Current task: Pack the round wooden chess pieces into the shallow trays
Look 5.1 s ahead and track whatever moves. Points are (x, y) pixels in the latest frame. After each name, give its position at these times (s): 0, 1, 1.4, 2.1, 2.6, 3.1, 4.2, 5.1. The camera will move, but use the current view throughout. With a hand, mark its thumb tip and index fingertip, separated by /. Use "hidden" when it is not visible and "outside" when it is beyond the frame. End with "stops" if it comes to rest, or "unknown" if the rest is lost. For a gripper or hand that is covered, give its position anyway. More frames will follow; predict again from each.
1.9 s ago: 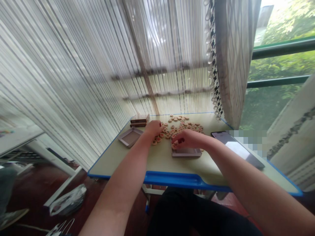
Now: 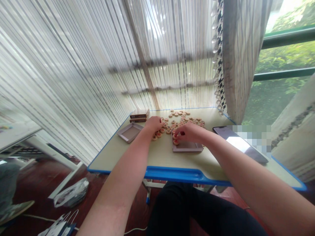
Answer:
left hand: (164, 123)/(160, 123) (163, 121)/(162, 120) (163, 122)/(164, 122) (162, 124)/(167, 121) (159, 123)/(163, 119) (160, 123)/(164, 120) (164, 124)/(167, 122) (164, 125)/(168, 122)
right hand: (178, 137)/(176, 137) (189, 119)/(187, 117) (195, 122)/(193, 118) (187, 120)/(186, 121) (188, 121)/(187, 121) (192, 121)/(187, 119) (191, 123)/(193, 121) (197, 124)/(196, 123)

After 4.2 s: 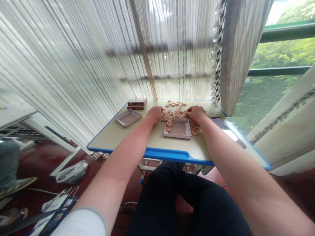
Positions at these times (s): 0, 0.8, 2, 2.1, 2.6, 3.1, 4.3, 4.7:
right hand: (186, 113)/(188, 111) (191, 114)/(190, 113) (196, 114)/(195, 111) (197, 116)/(197, 113) (196, 113)/(195, 108) (195, 111)/(196, 110) (187, 108)/(186, 106) (178, 99)/(178, 95)

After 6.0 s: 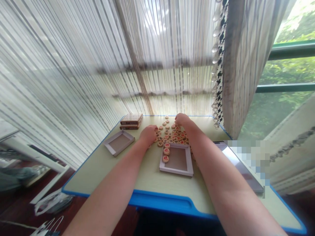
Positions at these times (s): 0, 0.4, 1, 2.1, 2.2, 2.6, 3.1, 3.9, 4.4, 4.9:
left hand: (154, 130)/(158, 130) (153, 131)/(157, 130) (146, 130)/(150, 127) (144, 130)/(149, 127) (144, 130)/(149, 127) (145, 130)/(149, 127) (145, 131)/(149, 128) stops

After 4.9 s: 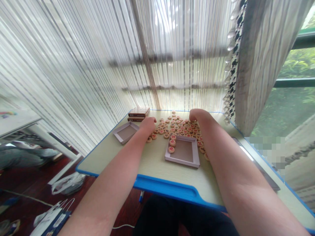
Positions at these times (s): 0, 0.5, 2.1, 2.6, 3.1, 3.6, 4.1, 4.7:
round wooden chess piece: hidden hidden hidden hidden (204, 133) (190, 131) (180, 149) (173, 149)
left hand: (152, 124)/(156, 122) (153, 124)/(156, 123) (148, 136)/(151, 130) (159, 128)/(162, 127) (161, 129)/(165, 129) (166, 131)/(170, 129) (171, 135)/(171, 135) (170, 135)/(169, 135)
right hand: (192, 122)/(192, 119) (187, 118)/(189, 115) (208, 132)/(210, 128) (208, 141)/(205, 139) (203, 133)/(203, 133) (189, 134)/(190, 130) (180, 152)/(181, 151) (171, 150)/(173, 148)

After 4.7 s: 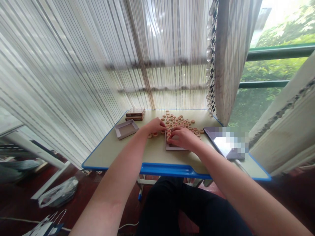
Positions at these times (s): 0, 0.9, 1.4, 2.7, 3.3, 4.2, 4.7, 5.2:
round wooden chess piece with red character: hidden (198, 143) (175, 143) (169, 145) stops
left hand: (166, 129)/(166, 130) (167, 123)/(165, 124) (165, 121)/(164, 121) (158, 127)/(159, 124) (158, 128)/(160, 126) (160, 128)/(161, 127) (161, 128)/(162, 129) (159, 125)/(164, 123)
right hand: (169, 140)/(170, 139) (198, 144)/(198, 142) (177, 143)/(177, 143) (180, 148)/(176, 148) (177, 151)/(170, 148) (187, 132)/(182, 128) (184, 124)/(182, 124) unknown

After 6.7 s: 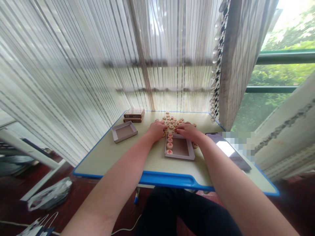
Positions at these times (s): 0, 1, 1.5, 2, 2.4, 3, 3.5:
round wooden chess piece: hidden (178, 129) (178, 143) (176, 141) (177, 142) (171, 152) (171, 152)
left hand: (163, 130)/(168, 129) (165, 128)/(167, 129) (167, 132)/(167, 133) (168, 133)/(166, 134) (167, 133)/(165, 135) stops
right hand: (177, 129)/(174, 130) (178, 129)/(178, 128) (179, 145)/(178, 144) (180, 145)/(176, 141) (179, 144)/(178, 143) (174, 156)/(171, 152) (174, 154)/(171, 151)

